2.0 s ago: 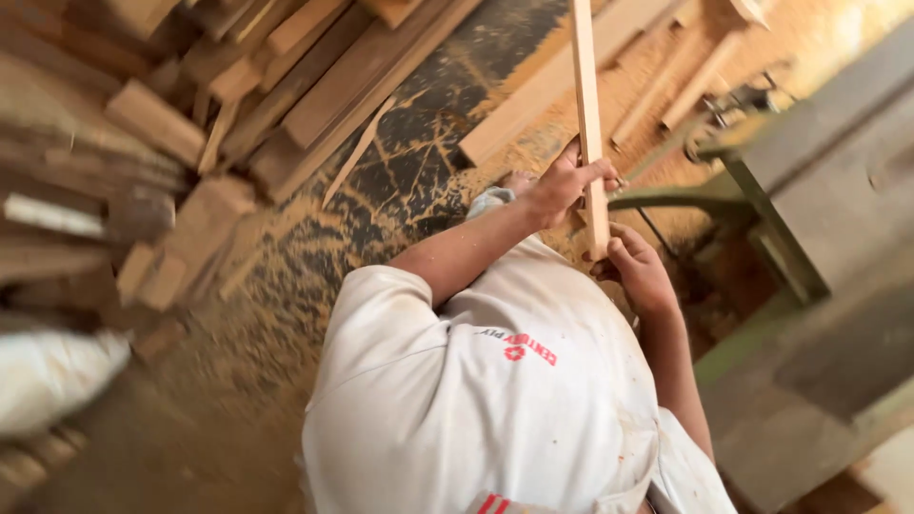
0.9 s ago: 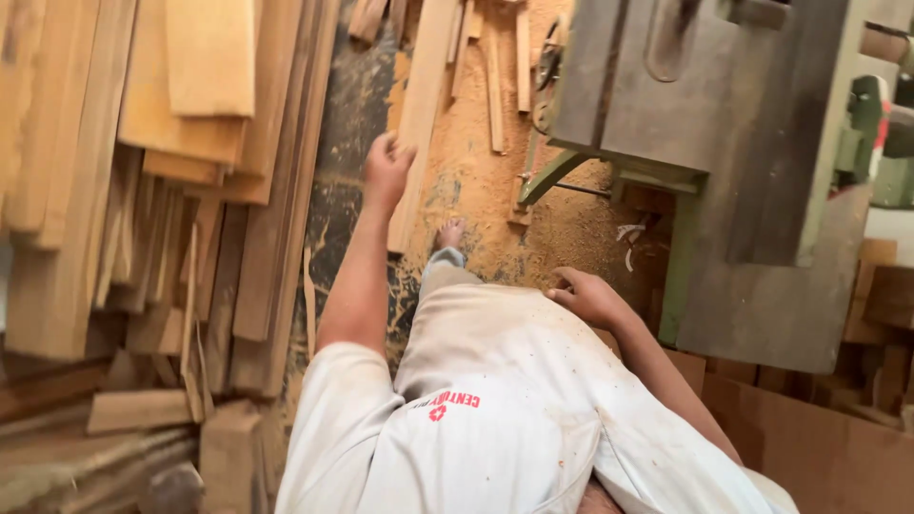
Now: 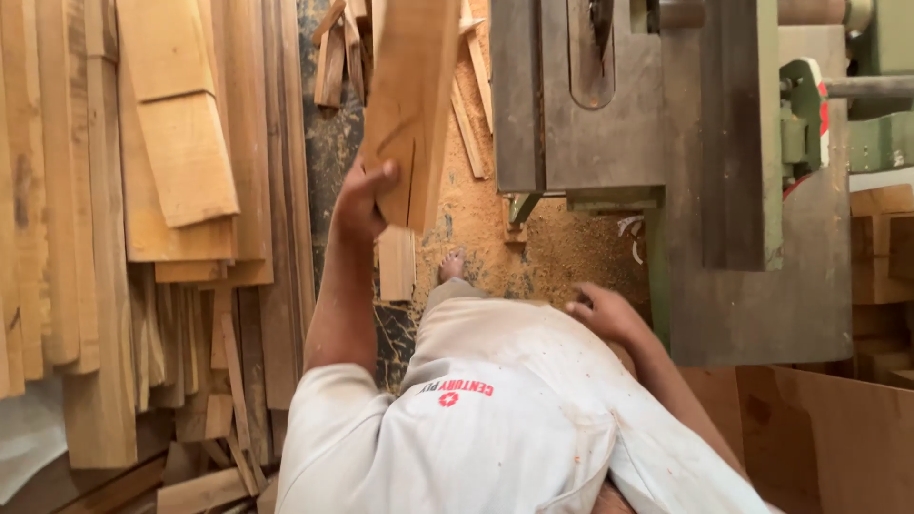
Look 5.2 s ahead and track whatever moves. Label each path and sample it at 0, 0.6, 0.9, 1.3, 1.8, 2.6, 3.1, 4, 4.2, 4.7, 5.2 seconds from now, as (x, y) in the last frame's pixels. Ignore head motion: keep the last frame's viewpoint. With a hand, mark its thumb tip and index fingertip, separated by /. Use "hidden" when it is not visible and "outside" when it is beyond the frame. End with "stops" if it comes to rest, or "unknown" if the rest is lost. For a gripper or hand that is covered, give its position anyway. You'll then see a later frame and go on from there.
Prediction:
wide cracked wooden plank: (411, 100) (582, 237) (567, 241) (539, 238) (561, 218) (564, 181) (570, 170) (569, 148) (570, 144) (569, 138) (567, 123)
left hand: (393, 160)/(393, 130) (496, 314)/(489, 269) (482, 290)/(473, 272) (480, 291)/(500, 315) (498, 260)/(478, 234) (529, 208)/(510, 189) (542, 242)/(531, 190) (554, 205)/(544, 161) (552, 199)/(543, 157) (561, 192)/(546, 147) (545, 172)/(543, 130)
right hand: (568, 307)/(573, 289) (542, 282)/(537, 278) (540, 289)/(537, 283) (536, 301)/(534, 266) (535, 276)/(546, 256) (512, 279)/(566, 220) (522, 253)/(559, 222) (530, 235)/(566, 190) (529, 232)/(568, 186) (533, 219)/(567, 175) (532, 201)/(569, 158)

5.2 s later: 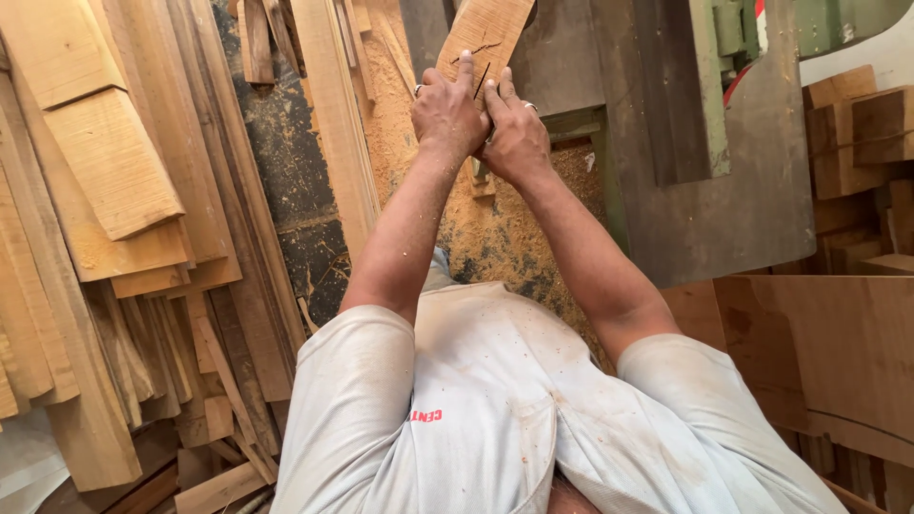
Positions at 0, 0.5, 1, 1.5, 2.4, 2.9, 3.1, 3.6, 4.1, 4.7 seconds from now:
wide cracked wooden plank: (484, 39) (483, 26) (482, 16) (481, 12) (446, 28) (393, 113) (373, 63) stops
left hand: (473, 101)/(461, 52) (474, 82)/(460, 31) (471, 62)/(459, 11) (477, 40)/outside (439, 69)/(397, 28) (387, 144)/(342, 136) (392, 94)/(330, 89) (400, 275)/(380, 277) (403, 261)/(385, 261) (395, 238)/(389, 244)
right hand: (463, 137)/(494, 79) (462, 117)/(492, 59) (465, 93)/(492, 40) (471, 73)/(483, 33) (493, 163)/(495, 125) (543, 279)/(543, 259) (549, 279)/(550, 260) stops

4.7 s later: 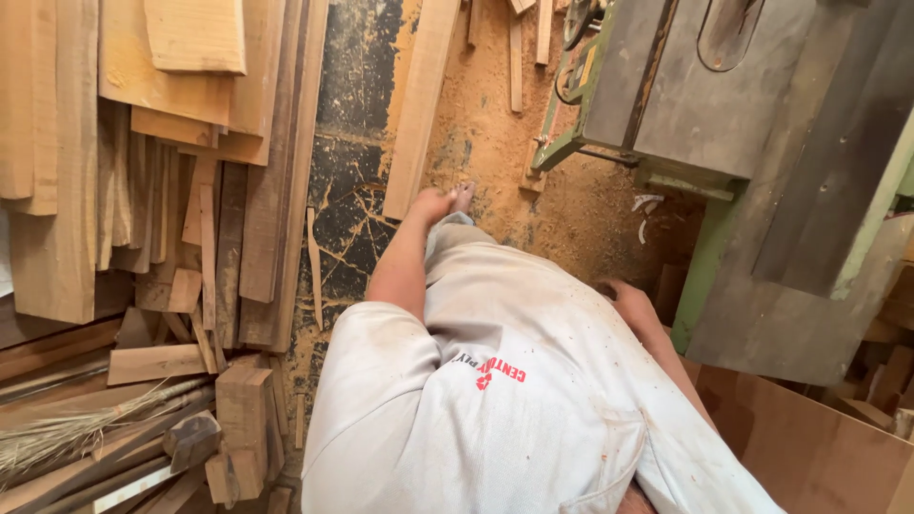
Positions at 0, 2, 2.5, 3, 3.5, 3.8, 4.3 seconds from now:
narrow orange wooden slat: hidden outside outside (537, 252) (528, 294) (541, 268) (549, 240)
left hand: (457, 194)/(444, 196) outside (491, 128)/(472, 79) (424, 382)/(396, 346) (412, 430)/(408, 392) (431, 396)/(429, 362) (446, 353)/(445, 319)
right hand: (597, 298)/(603, 281) (595, 295)/(596, 285) (575, 279)/(577, 260) (538, 256)/(534, 249) (526, 299)/(520, 298) (512, 303)/(506, 303) (533, 254)/(527, 256)

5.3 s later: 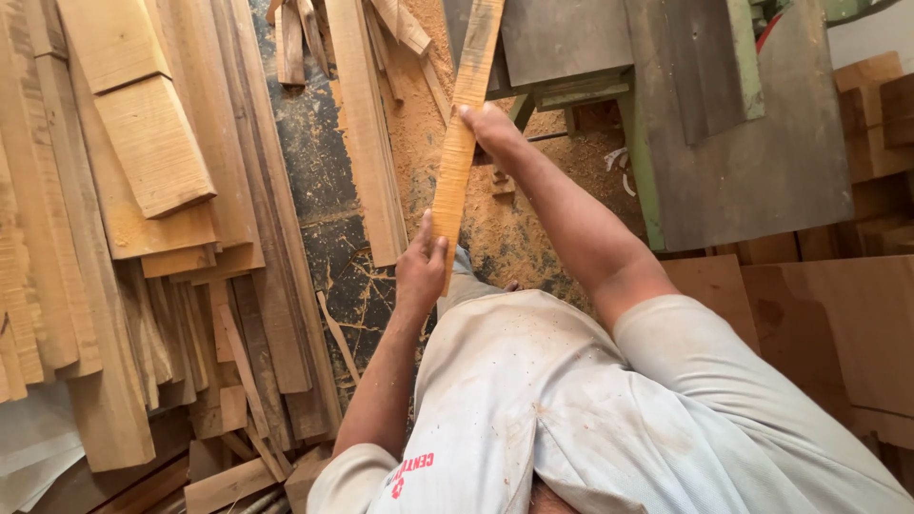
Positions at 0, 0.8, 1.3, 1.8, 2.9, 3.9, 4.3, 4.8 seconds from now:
narrow orange wooden slat: (461, 131) (516, 113) (524, 75) (521, 48) (505, 26) (364, 20) outside outside
left hand: (441, 244)/(423, 215) (477, 219)/(469, 216) (490, 168)/(479, 148) (497, 121)/(485, 98) (495, 70)/(442, 97) (409, 107)/(370, 107) (441, 235)/(426, 237) (417, 235)/(401, 235)
right hand: (455, 114)/(457, 128) (490, 189)/(495, 183) (501, 166)/(532, 129) (506, 116)/(534, 81) (501, 64)/(523, 23) (582, 274)/(579, 264) (587, 255)/(585, 251) (568, 239)/(574, 232)

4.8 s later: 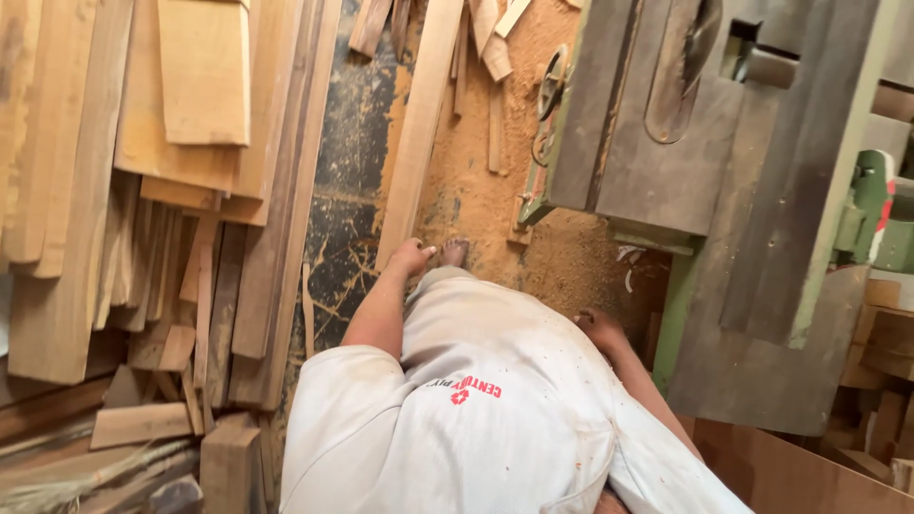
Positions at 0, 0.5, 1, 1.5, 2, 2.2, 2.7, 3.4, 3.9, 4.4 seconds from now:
left hand: (436, 250)/(419, 241) (443, 111)/(443, 126) (471, 5)/(472, 11) (465, 253)/(459, 243) (437, 345)/(422, 343) (440, 382)/(429, 384) (439, 393)/(425, 389) (486, 369)/(471, 360) (470, 397)/(453, 392) (492, 414)/(485, 409)
right hand: (576, 316)/(582, 310) (583, 304)/(578, 305) (590, 298)/(581, 300) (585, 309)/(583, 305) (553, 338)/(556, 322) (566, 349)/(564, 337) (596, 398)/(601, 386) (788, 362)/(782, 357) (769, 320)/(768, 314) (652, 401)/(647, 401)

